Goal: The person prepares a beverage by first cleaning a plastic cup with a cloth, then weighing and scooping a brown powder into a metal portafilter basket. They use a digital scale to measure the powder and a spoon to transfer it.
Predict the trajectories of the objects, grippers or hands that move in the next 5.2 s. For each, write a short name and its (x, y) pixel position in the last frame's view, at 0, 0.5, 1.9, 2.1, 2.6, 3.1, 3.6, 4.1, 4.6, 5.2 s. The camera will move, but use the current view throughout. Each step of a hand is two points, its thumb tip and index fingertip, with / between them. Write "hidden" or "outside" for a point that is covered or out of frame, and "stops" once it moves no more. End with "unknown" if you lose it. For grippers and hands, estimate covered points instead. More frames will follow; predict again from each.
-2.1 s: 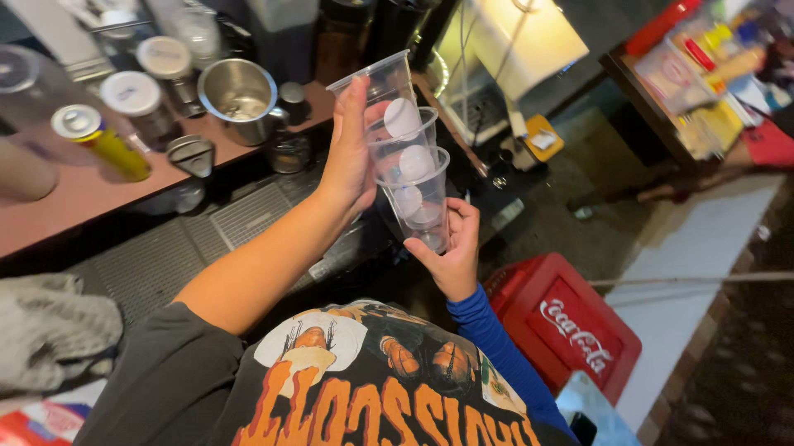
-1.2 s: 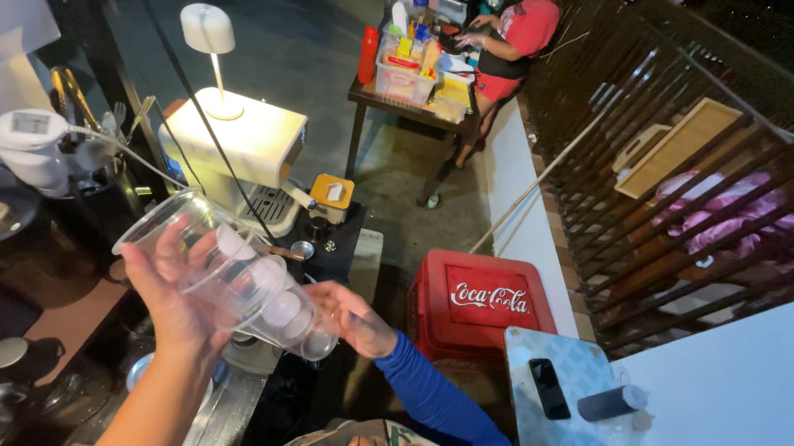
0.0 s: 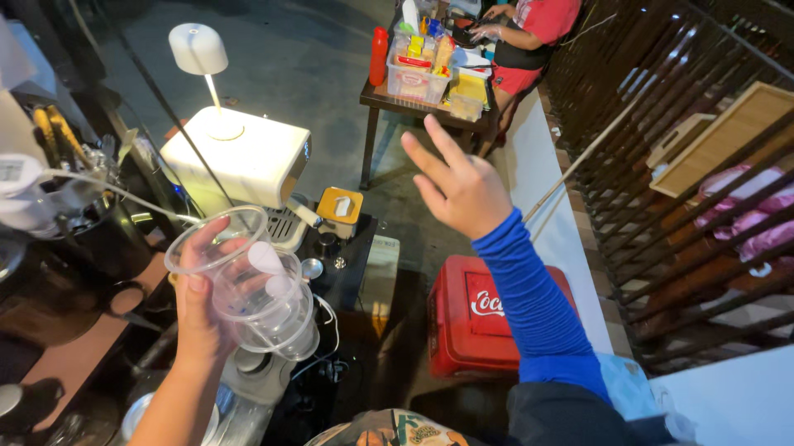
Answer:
stack of clear plastic cups with white stickers: (252, 287) (278, 273) outside outside outside outside stops
pair of tall nested clear plastic cups: (149, 419) (149, 419) (149, 419) (149, 419) (149, 419) (164, 404) outside outside outside outside
left hand: (197, 279)/(220, 224) (221, 234)/(251, 200) outside outside outside outside outside outside outside outside
right hand: (421, 176)/(409, 135) (371, 287)/(363, 248) outside outside outside (152, 431)/(112, 383) outside outside/(132, 440) outside outside

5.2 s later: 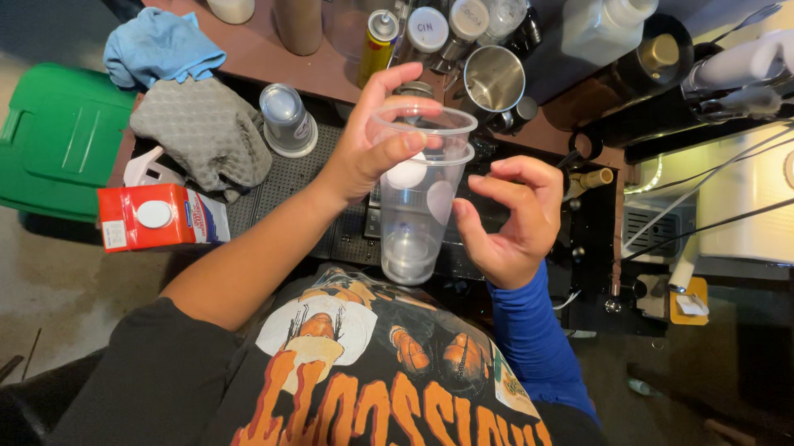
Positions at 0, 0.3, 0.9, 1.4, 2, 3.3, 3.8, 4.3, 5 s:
stack of clear plastic cups with white stickers: (288, 120) (288, 120) (288, 120) (288, 120) (288, 120) (288, 120) (288, 120) (263, 115) (274, 140)
pair of tall nested clear plastic cups: (418, 192) (425, 160) (435, 163) (425, 155) (423, 142) (450, 136) (393, 184) (357, 143) (260, 111)
left hand: (411, 142)/(413, 68) (434, 172)/(424, 49) (434, 201)/(455, 79) (427, 186)/(440, 100) (414, 85)/(430, 55) (352, 92)/(427, 39) (349, 226)/(338, 198) (272, 132)/(211, 99) (271, 190)/(286, 190)
right hand: (463, 199)/(483, 195) (477, 216)/(502, 224) (494, 268)/(610, 292) (339, 326)/(344, 305) (377, 296)/(398, 310) (508, 187)/(440, 184) (420, 202)/(437, 163) (359, 176)/(403, 107) (253, 181)/(270, 97)

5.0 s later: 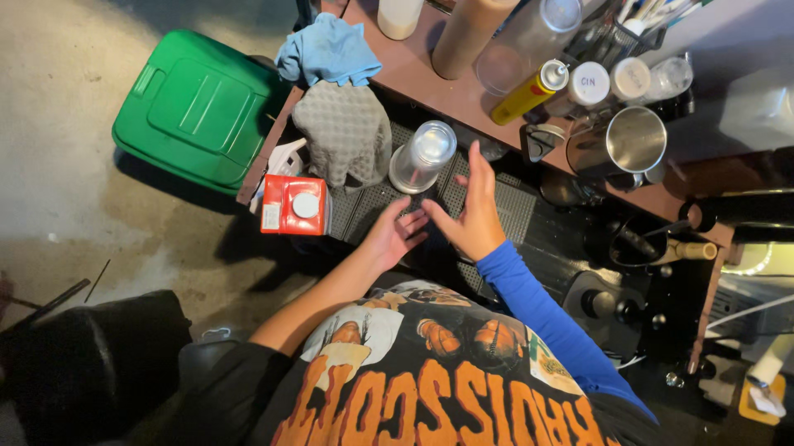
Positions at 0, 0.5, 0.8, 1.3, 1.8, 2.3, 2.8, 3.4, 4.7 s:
metal portafilter with white handle: (770, 359) (770, 359) (770, 359) (770, 359) (781, 413) (771, 428) (760, 444) (489, 376) (389, 366)
left hand: (403, 202)/(405, 200) (463, 211)/(472, 224) (545, 225)/(550, 239) outside outside outside outside/(788, 426) (464, 381)/(461, 377) (386, 364)/(384, 364)
right hand: (426, 206)/(479, 143) (518, 249)/(574, 213) (742, 377)/outside outside (739, 399)/(717, 381) (693, 352)/(682, 345) (668, 432)/(662, 430) (497, 418)/(497, 397) (433, 337)/(429, 333)

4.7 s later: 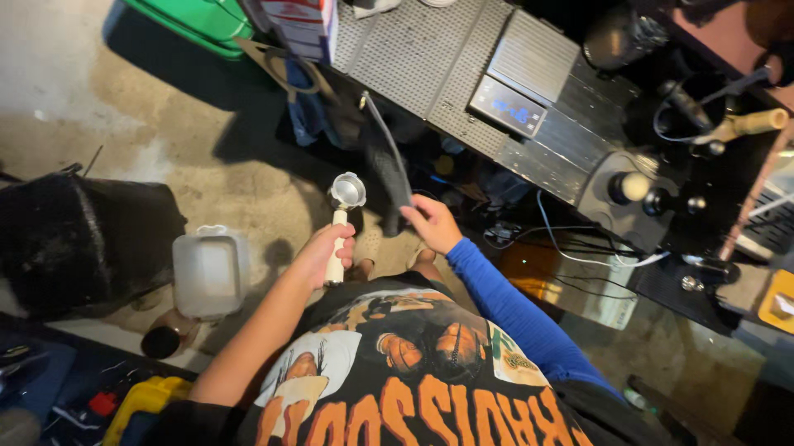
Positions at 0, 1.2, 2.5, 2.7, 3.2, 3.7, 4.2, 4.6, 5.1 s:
metal portafilter with white handle: (342, 219) (355, 213) (347, 182) (343, 202) (348, 167) (340, 149) (348, 162) (317, 183) (376, 148)
dark grey cleaning cloth: (387, 167) (372, 187) (384, 171) (362, 143) (371, 134) (365, 183) (366, 142) (365, 139) hidden
left hand: (350, 232)/(348, 233) (365, 218)/(359, 215) (357, 207)/(354, 203) (354, 213)/(351, 206) (355, 190)/(346, 179) (344, 175)/(337, 152) (354, 184)/(352, 169) (325, 206)/(324, 198) (405, 162)/(416, 179)
right hand: (404, 210)/(400, 207) (379, 179)/(380, 160) (403, 121)/(397, 139) (370, 165)/(374, 161) (370, 138)/(385, 133) (364, 149)/(356, 134) (373, 143)/(370, 138) (366, 186)/(353, 161) (453, 237)/(454, 209)

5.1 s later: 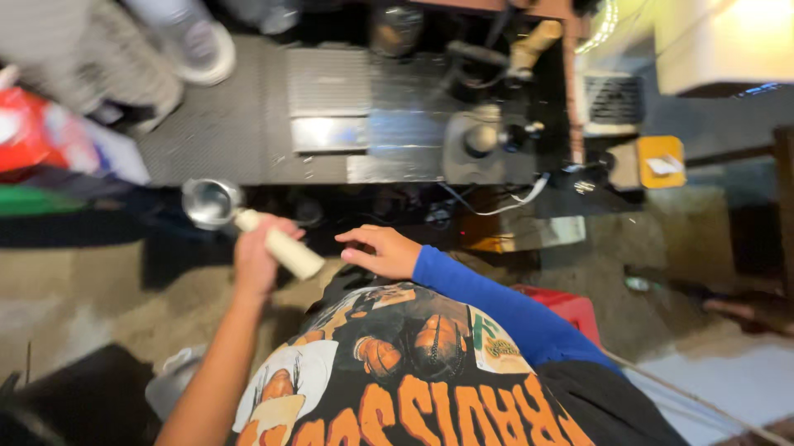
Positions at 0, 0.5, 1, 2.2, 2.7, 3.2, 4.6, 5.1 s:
metal portafilter with white handle: (246, 223) (587, 200) (582, 215) (577, 185) stops
black digital scale: (329, 99) (329, 99) (332, 130) (391, 136) (390, 139) (394, 140) (386, 115) (386, 115)
glass jar of brown powder: hidden hidden hidden outside outside outside outside (405, 64)
dark jar lid with gold knob: hidden hidden hidden hidden hidden hidden outside (420, 28)
left hand: (268, 223)/(289, 231) (511, 191)/(496, 154) (386, 155)/(312, 107) (376, 120)/(350, 105) (371, 115)/(351, 109) (375, 118)/(351, 112) (295, 106)/(280, 96) (411, 124)/(360, 0)
right hand: (346, 260)/(335, 237) (562, 227)/(571, 219) (573, 235)/(581, 243) (410, 148)/(428, 117) (422, 145)/(429, 131) (430, 135)/(430, 134) outside (451, 86)/(482, 53)

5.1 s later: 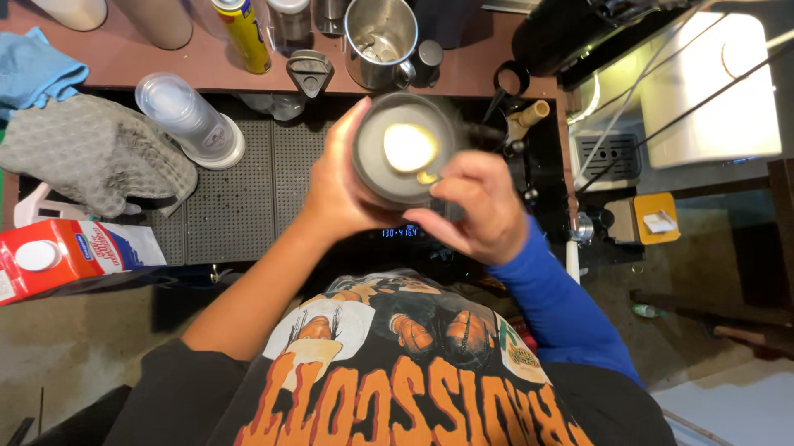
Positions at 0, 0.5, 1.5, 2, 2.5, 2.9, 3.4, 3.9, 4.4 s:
glass jar of brown powder: (397, 155) (273, 195) (279, 193) (283, 194) (288, 233) (242, 212) (251, 223) (303, 204) (339, 180)
dark jar lid with gold knob: (404, 147) (272, 186) (277, 184) (291, 183) (307, 232) (315, 166) (243, 158) stops
small spoon: hidden hidden hidden hidden hidden (232, 224) (254, 230) (295, 212) (333, 191)
left hand: (399, 219)/(354, 118) (307, 226)/(236, 183) (309, 224)/(239, 179) (301, 232)/(247, 172) (277, 268)/(271, 206) (242, 255)/(183, 188) (234, 264)/(208, 198) (289, 252)/(269, 168) (321, 233)/(307, 144)
right hand: (433, 194)/(457, 174) (419, 84)/(425, 42) (419, 243)/(417, 224) (405, 249)/(416, 221) (291, 265)/(289, 198) (275, 203)/(298, 130) (262, 240)/(267, 225) (311, 215)/(301, 205) (361, 181)/(356, 183)

